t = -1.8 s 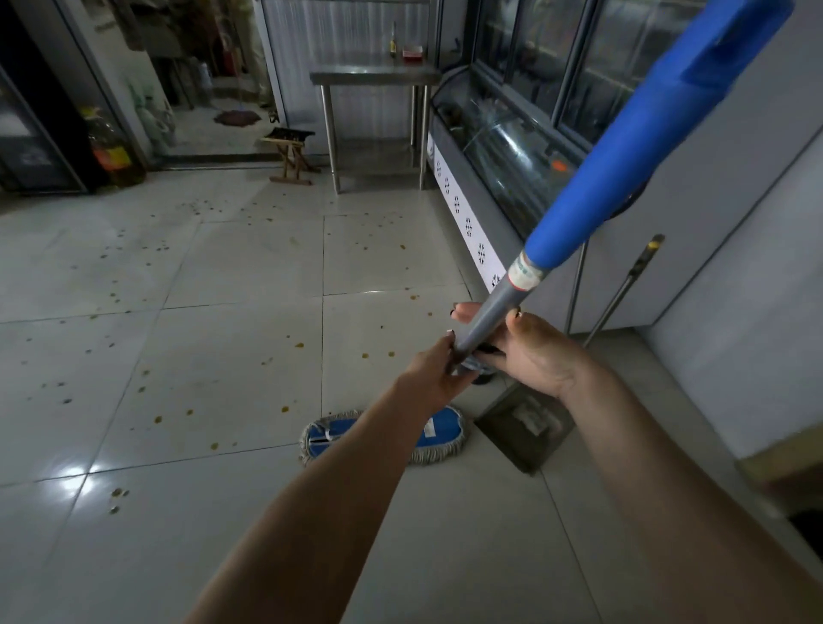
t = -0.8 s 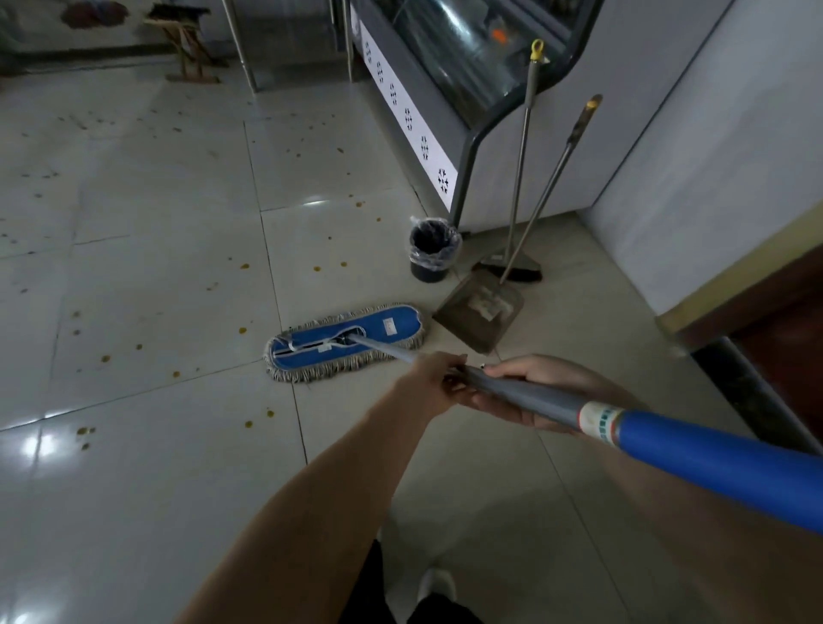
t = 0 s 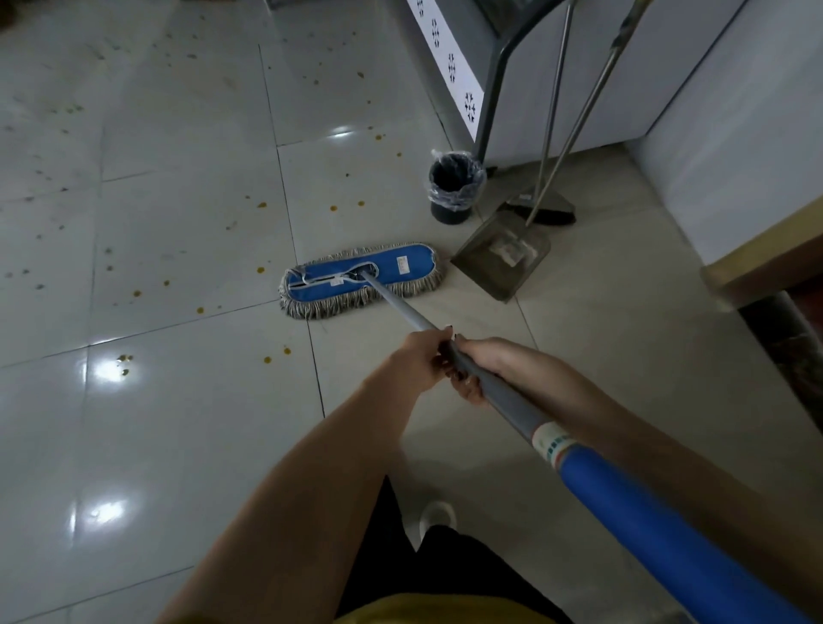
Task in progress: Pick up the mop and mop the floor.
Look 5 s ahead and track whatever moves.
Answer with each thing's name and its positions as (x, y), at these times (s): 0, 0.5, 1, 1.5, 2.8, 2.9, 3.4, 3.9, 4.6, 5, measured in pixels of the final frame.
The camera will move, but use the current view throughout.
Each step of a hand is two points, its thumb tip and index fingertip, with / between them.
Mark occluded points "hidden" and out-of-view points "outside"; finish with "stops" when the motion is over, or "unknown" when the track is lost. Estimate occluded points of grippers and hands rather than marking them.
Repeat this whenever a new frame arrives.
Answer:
blue flat mop with grey handle: (460, 359) (419, 323) (359, 250) (347, 192) (307, 21) (305, 10) outside outside outside outside
left hand: (455, 334)/(454, 342) (421, 305)/(420, 309) (367, 238)/(364, 238) (355, 186)/(351, 183) (315, 16)/(310, 11) (312, 5)/outside outside outside outside outside
right hand: (442, 339)/(448, 373) (411, 308)/(411, 335) (354, 234)/(347, 250) (340, 174)/(331, 183) (303, 10)/(296, 10) outside outside outside outside outside

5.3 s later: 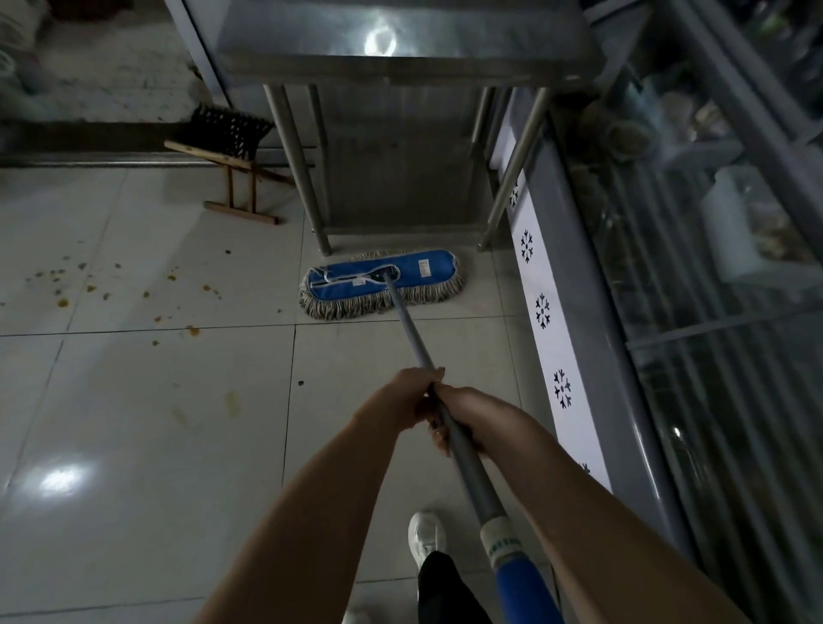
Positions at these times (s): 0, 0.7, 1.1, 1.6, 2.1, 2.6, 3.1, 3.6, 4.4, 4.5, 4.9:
blue flat mop with grey handle: (442, 409) (449, 505) (441, 518) (460, 389) (482, 335) (496, 207) (397, 59) outside outside outside outside
left hand: (445, 371)/(441, 380) (452, 459)/(446, 474) (445, 475)/(442, 485) (462, 360)/(458, 368) (476, 311)/(475, 320) (489, 203)/(490, 204) (387, 57)/(408, 84) (349, 19)/(369, 33) outside outside outside
right hand: (432, 384)/(428, 422) (432, 477)/(429, 520) (425, 491)/(425, 537) (448, 372)/(452, 407) (465, 321)/(468, 344) (482, 199)/(490, 209) (417, 41)/(395, 40) outside outside outside outside

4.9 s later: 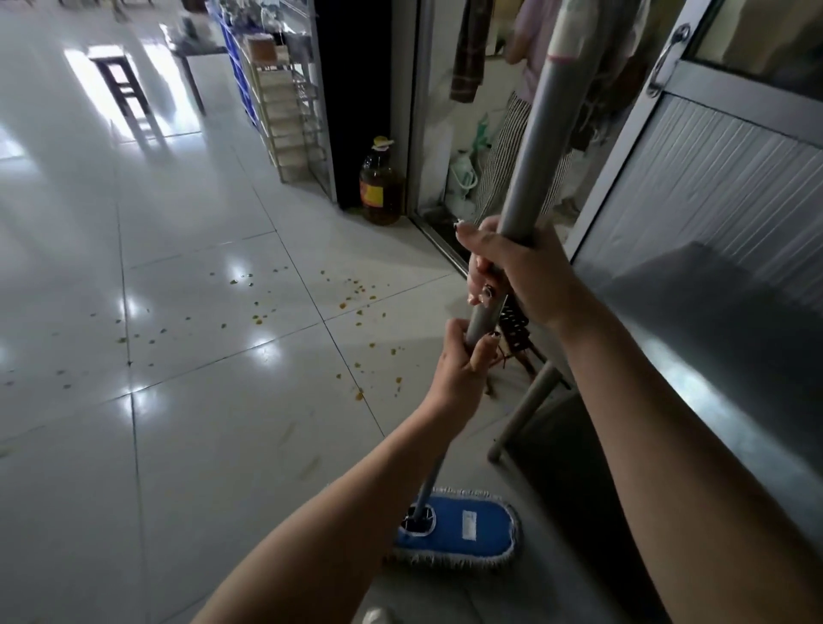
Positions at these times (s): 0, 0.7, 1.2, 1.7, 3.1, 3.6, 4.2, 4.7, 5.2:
blue flat mop with grey handle: (482, 322) (449, 383) (492, 479) outside (491, 536) (436, 401) (432, 388) (489, 437) (471, 392)
left hand: (489, 332)/(482, 329) (459, 398)/(447, 377) (476, 458)/(490, 475) (544, 578)/(555, 593) (486, 492)/(479, 503) (440, 375)/(435, 389) (430, 365)/(430, 380) (481, 414)/(484, 428) (468, 376)/(468, 388)
right hand: (451, 228)/(480, 258) (419, 346)/(434, 355) (507, 536)/(495, 480) outside (478, 538)/(492, 545) (423, 387)/(429, 393) (415, 373)/(422, 378) (475, 427)/(488, 440) (458, 381)/(466, 394)

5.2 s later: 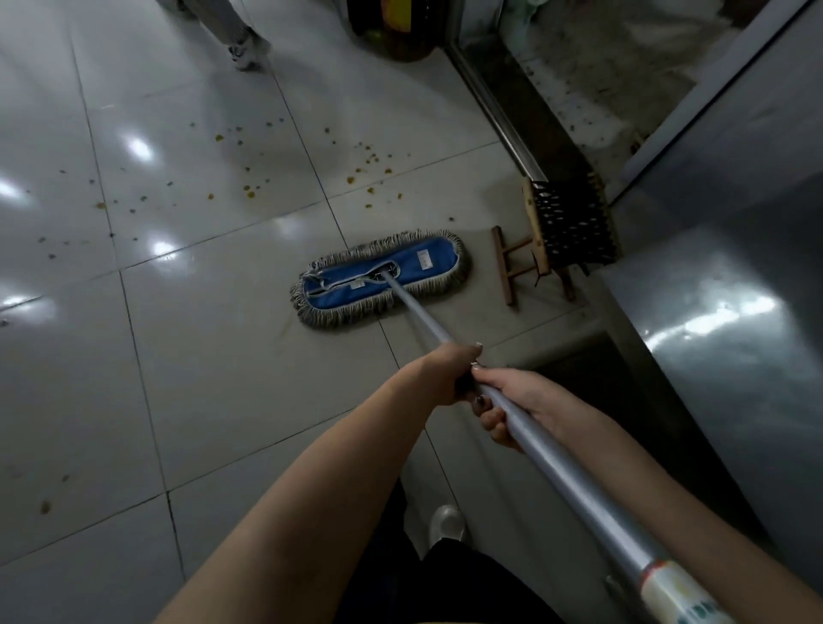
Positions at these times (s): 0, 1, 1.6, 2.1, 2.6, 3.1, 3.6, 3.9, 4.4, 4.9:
blue flat mop with grey handle: (481, 382) (425, 186) (450, 95) (414, 39) outside outside outside outside outside outside
left hand: (482, 348)/(479, 368) (432, 171)/(430, 184) (452, 91)/(451, 93) (414, 40)/(412, 35) outside outside outside outside outside outside
right hand: (464, 369)/(470, 400) (407, 169)/(415, 179) (436, 78)/(449, 80) (399, 22)/(409, 21) outside outside outside outside outside outside

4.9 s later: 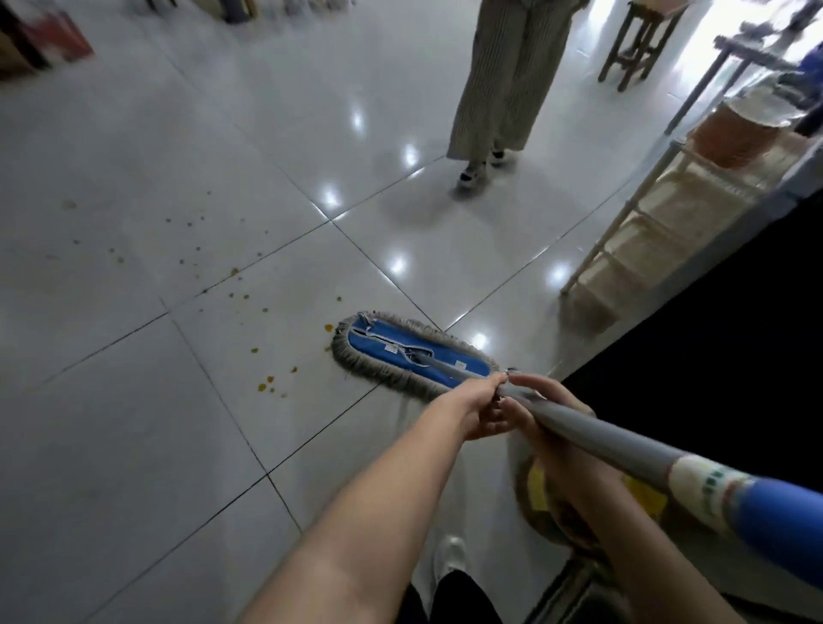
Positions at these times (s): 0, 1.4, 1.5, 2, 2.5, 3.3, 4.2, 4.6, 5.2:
blue flat mop with grey handle: (509, 392) (325, 330) (301, 342) (299, 416) (375, 480) (410, 592) (282, 450) (276, 383) (352, 371)
left hand: (503, 377)/(514, 395) (359, 314)/(365, 319) (337, 322)/(343, 328) (327, 393)/(334, 394) (373, 449)/(379, 462) (388, 527)/(405, 552) (279, 409)/(292, 418) (271, 354)/(289, 365) (341, 348)/(352, 357)
right hand: (495, 399)/(504, 379) (303, 289)/(311, 309) (256, 306)/(278, 323) (258, 431)/(263, 434) (395, 473)/(388, 482) (391, 592)/outside (254, 436)/(250, 470) (243, 373)/(244, 390) (331, 363)/(341, 378)

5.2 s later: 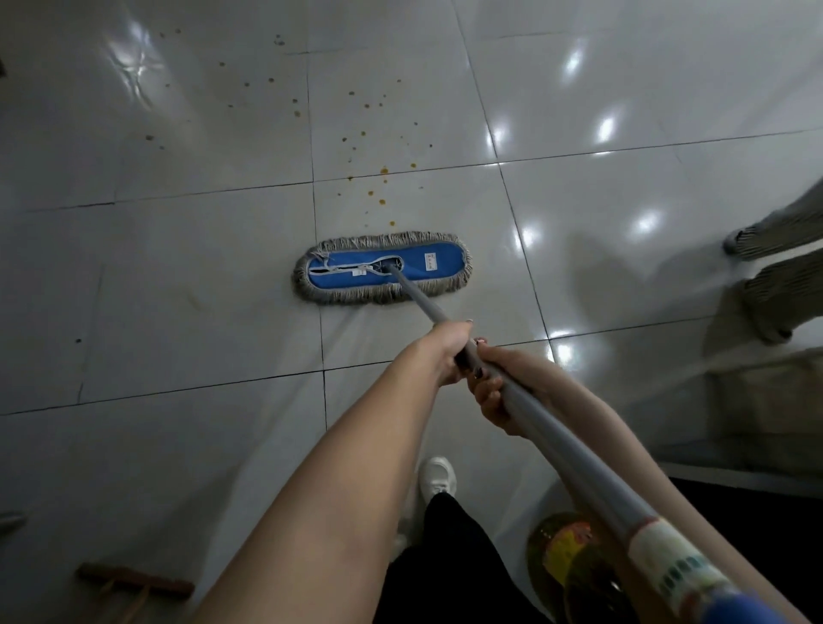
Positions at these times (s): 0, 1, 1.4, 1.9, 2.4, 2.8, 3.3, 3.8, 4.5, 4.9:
blue flat mop with grey handle: (478, 362) (503, 361) (492, 255) (453, 178) (398, 101) (396, 40) outside (398, 8) (397, 44) outside
left hand: (473, 323)/(481, 341) (496, 324)/(503, 340) (488, 235)/(494, 244) (452, 167)/(457, 174) (408, 101)/(410, 102) (402, 40)/(406, 56) outside (402, 8)/(406, 13) (406, 47)/(407, 52) outside
right hand: (465, 344)/(473, 373) (495, 342)/(498, 366) (484, 235)/(491, 243) (443, 155)/(447, 158) (390, 75)/(387, 76) (387, 11)/(384, 10) outside outside (390, 19)/(386, 15) outside

